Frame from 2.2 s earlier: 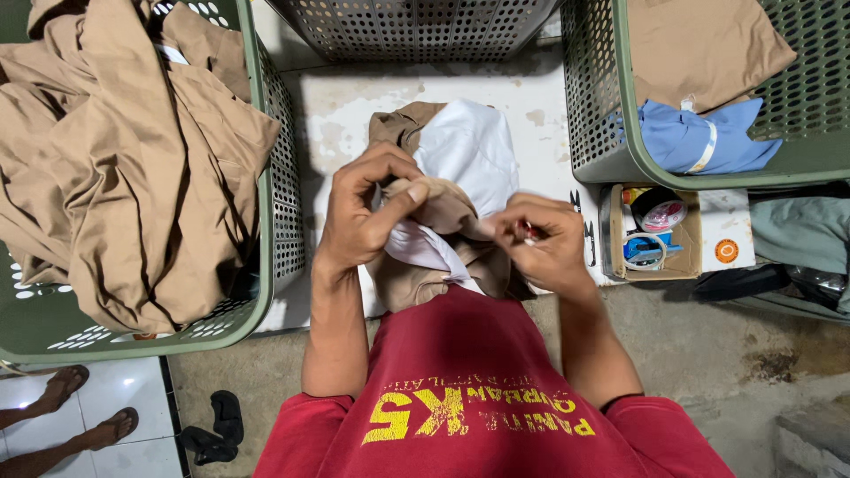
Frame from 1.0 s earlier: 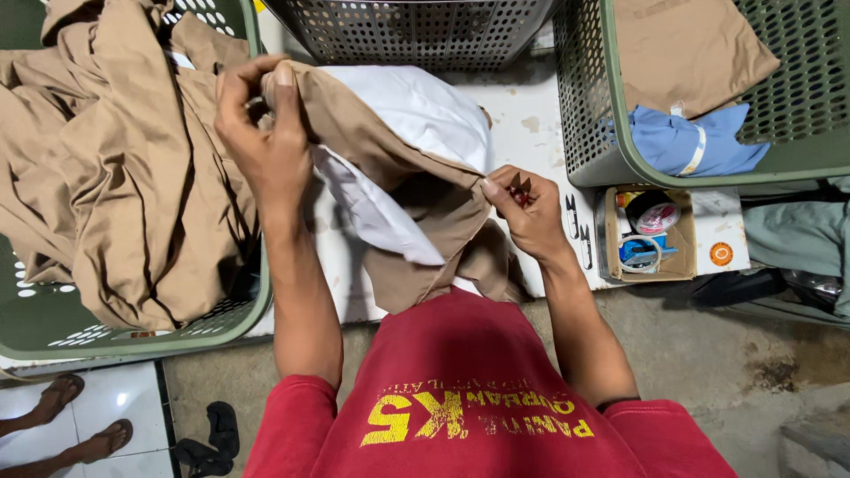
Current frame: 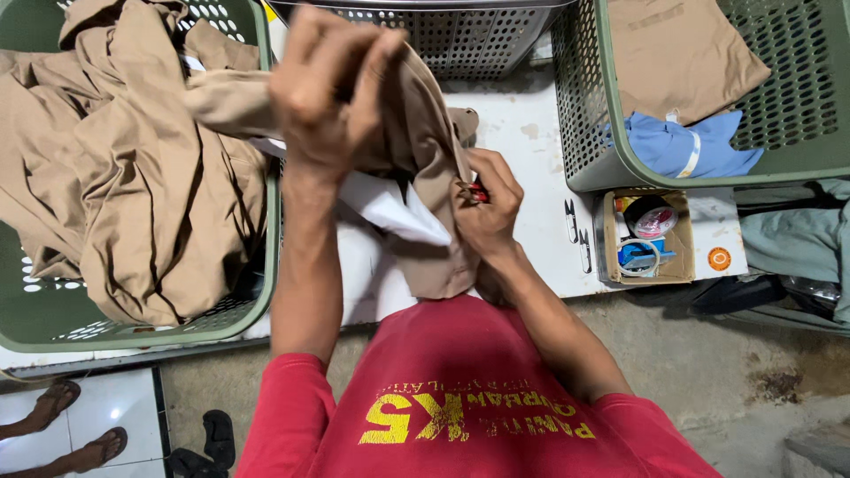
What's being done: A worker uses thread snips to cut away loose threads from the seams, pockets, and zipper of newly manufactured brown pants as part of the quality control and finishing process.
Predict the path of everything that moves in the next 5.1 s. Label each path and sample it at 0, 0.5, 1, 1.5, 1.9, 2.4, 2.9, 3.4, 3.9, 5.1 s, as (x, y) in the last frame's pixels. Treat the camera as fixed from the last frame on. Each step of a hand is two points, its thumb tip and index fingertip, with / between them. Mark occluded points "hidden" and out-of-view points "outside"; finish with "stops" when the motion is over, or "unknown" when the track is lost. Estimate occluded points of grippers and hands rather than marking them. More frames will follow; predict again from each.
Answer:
brown pants with white pockets: (405, 159) (392, 160) (447, 209) (442, 209) (419, 197) (448, 171) (432, 178) (433, 182) (431, 182) (437, 187)
red thread snips: (473, 193) (594, 196) (545, 180) (528, 181) (525, 203) (568, 114) (474, 186) (551, 130) (503, 181) (702, 46)
left hand: (396, 39)/(379, 30) outside/(238, 27) (475, 199)/(467, 82) (448, 179)/(437, 169) (364, 125)/(358, 122) (484, 189)/(438, 160) (418, 169)/(411, 209) (400, 170)/(417, 155) (397, 156)/(407, 148) (428, 222)/(413, 190)
right hand: (467, 176)/(460, 151) (558, 165)/(556, 171) (486, 167)/(502, 179) (477, 177)/(492, 179) (490, 214)/(494, 213) (522, 97)/(520, 121) (444, 183)/(457, 152) (511, 125)/(507, 130) (467, 169)/(472, 149) outside/(664, 28)

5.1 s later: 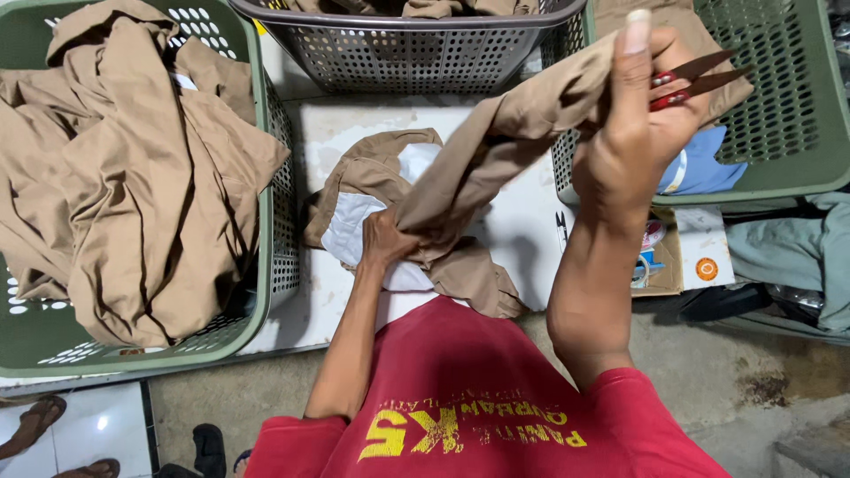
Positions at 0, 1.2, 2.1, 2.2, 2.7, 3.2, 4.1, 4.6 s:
brown pants with white pockets: (432, 206) (425, 203) (446, 200) (438, 210) (430, 227) (436, 218) (422, 224) (428, 227)
red thread snips: (691, 82) (471, 165) (653, 36) (729, 34) (510, 259) (548, 249) (481, 152) (490, 173)
left hand: (423, 236)/(407, 205) (379, 123)/(388, 170) (416, 205)/(400, 187) (438, 228)/(411, 197) (414, 227)/(403, 203) (337, 159)/(334, 159) (299, 182)/(298, 198) (398, 176)/(402, 172)
right hand: (640, 29)/(654, 64) (451, 182)/(430, 153) (588, 9)/(601, 45) outside/(716, 6) (483, 282)/(498, 279) (524, 262)/(528, 263) (447, 163)/(457, 165) (436, 170)/(441, 177)

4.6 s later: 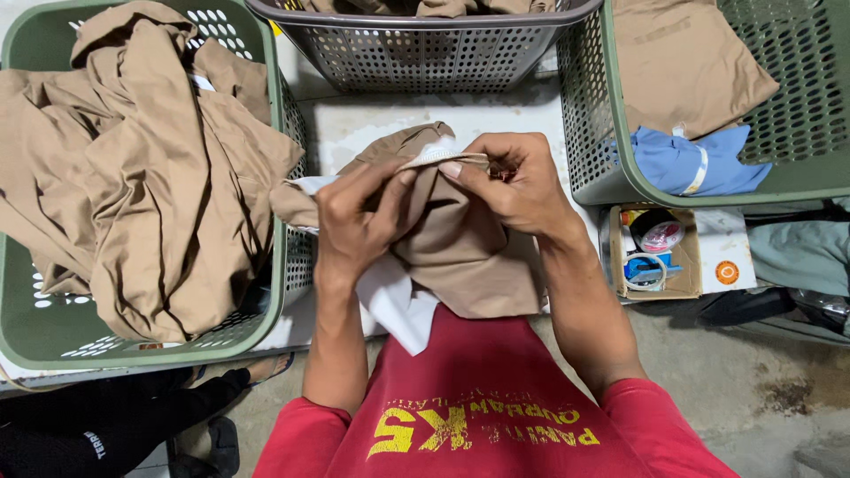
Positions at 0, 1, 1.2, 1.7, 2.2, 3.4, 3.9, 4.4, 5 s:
brown pants with white pockets: (438, 226) (427, 218) (424, 213) (431, 206) (405, 213) (437, 201) (419, 204) (415, 206) (412, 213)
red thread snips: (502, 171) (508, 177) (551, 173) (555, 241) (495, 245) (556, 253) (544, 261) stops
left hand: (410, 174)/(413, 170) (345, 140)/(345, 138) (292, 132)/(289, 129) (297, 131)/(295, 129) (279, 138)/(275, 129) (318, 164)/(304, 167) (442, 196)/(454, 207) (457, 202)/(456, 227) (471, 220)/(473, 247)
right hand: (447, 168)/(452, 175) (464, 195)/(468, 199) (509, 181)/(514, 180) (534, 193)/(537, 196) (468, 245)/(484, 238) (552, 202)/(550, 226) (518, 204)/(531, 236) (519, 214)/(534, 243) (495, 230)/(492, 220)

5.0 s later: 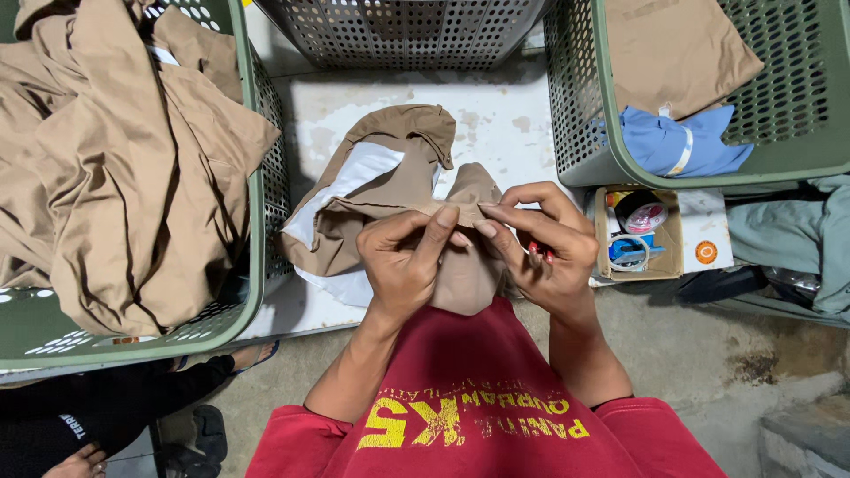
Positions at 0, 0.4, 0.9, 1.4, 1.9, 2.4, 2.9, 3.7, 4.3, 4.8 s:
brown pants with white pockets: (398, 199) (402, 199) (409, 200) (410, 199) (419, 203) (421, 209) (435, 215) (416, 209) (406, 209) (407, 209)
red thread snips: (537, 250) (541, 248) (522, 253) (558, 226) (504, 228) (542, 219) (586, 229) (579, 247) (569, 268) (578, 249)
left hand: (461, 206)/(463, 234) (472, 216)/(472, 219) (478, 206)/(477, 218) (457, 208)/(457, 207) (411, 168)/(419, 173) (330, 139)/(338, 147) (460, 204)/(462, 155) (470, 240)/(478, 240) (476, 241)/(478, 259) (477, 247)/(479, 261)
right hand: (486, 216)/(483, 206) (488, 213)/(486, 206) (496, 199)/(496, 202) (532, 184)/(520, 198) (456, 242)/(462, 219) (498, 212)/(514, 239) (539, 234)/(556, 256) (511, 257)/(510, 213) (492, 249)/(491, 248) (500, 236)/(502, 247)

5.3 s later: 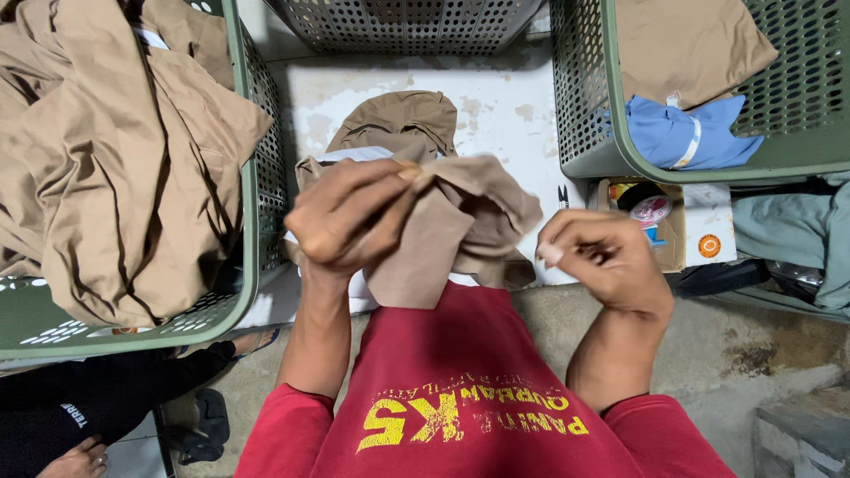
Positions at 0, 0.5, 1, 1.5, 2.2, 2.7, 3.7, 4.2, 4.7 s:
brown pants with white pockets: (418, 199) (421, 194) (415, 213) (416, 217) (420, 200) (417, 191) (413, 200) (403, 204) (410, 208)
red thread snips: (595, 255) (545, 212) (539, 196) (542, 225) (522, 267) (531, 250) (549, 216) (502, 223) (488, 240)
left hand: (417, 170)/(413, 186) (415, 165)/(411, 180) (384, 172)/(388, 161) (404, 205)/(399, 186) (445, 208)/(453, 210) (462, 215)/(460, 227) (445, 228)/(440, 232) (427, 248)/(424, 248) (391, 218)/(391, 224)
right hand: (541, 252)/(547, 269) (487, 202)/(510, 166) (492, 175)/(498, 197) (483, 229)/(498, 220) (483, 224)/(488, 227) (467, 231)/(468, 221) (502, 226)/(496, 190) (468, 251)/(479, 239) (454, 270)/(447, 253)

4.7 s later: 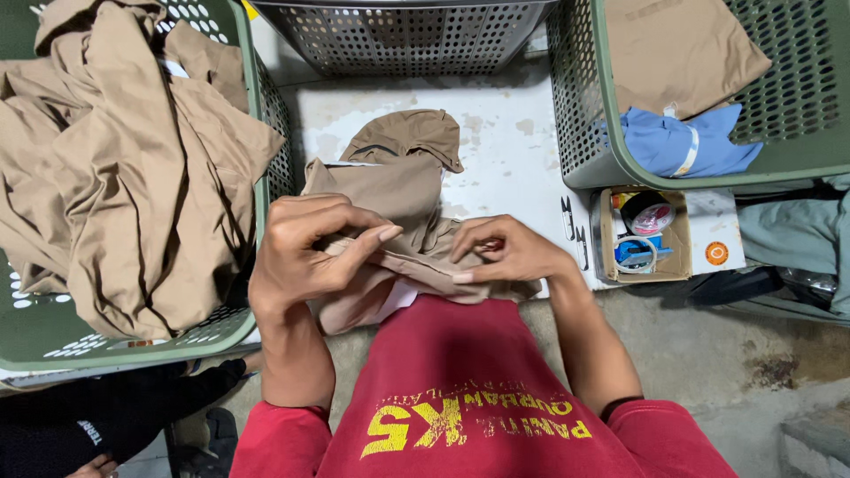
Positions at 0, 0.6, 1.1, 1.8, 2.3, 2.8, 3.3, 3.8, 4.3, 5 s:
red thread snips: (489, 250) (521, 227) (508, 244) (515, 217) (519, 210) (569, 191) (525, 210) (517, 212) (541, 200) (550, 196)
left hand: (393, 228)/(393, 233) (348, 174)/(340, 174) (383, 232)/(365, 195) (419, 219)/(424, 219) (400, 213)/(400, 217) (357, 195)/(356, 199) (446, 229)/(434, 192) (422, 194)/(416, 218) (320, 115)/(330, 150) (382, 211)/(373, 210)
right hand: (457, 279)/(450, 263) (480, 235)/(478, 239) (472, 249)/(471, 256) (488, 217)/(478, 214) (477, 206)/(481, 214) (521, 192)/(524, 179) (465, 212)/(470, 176) (467, 224)/(470, 180) (496, 200)/(490, 197) (502, 187)/(506, 189)

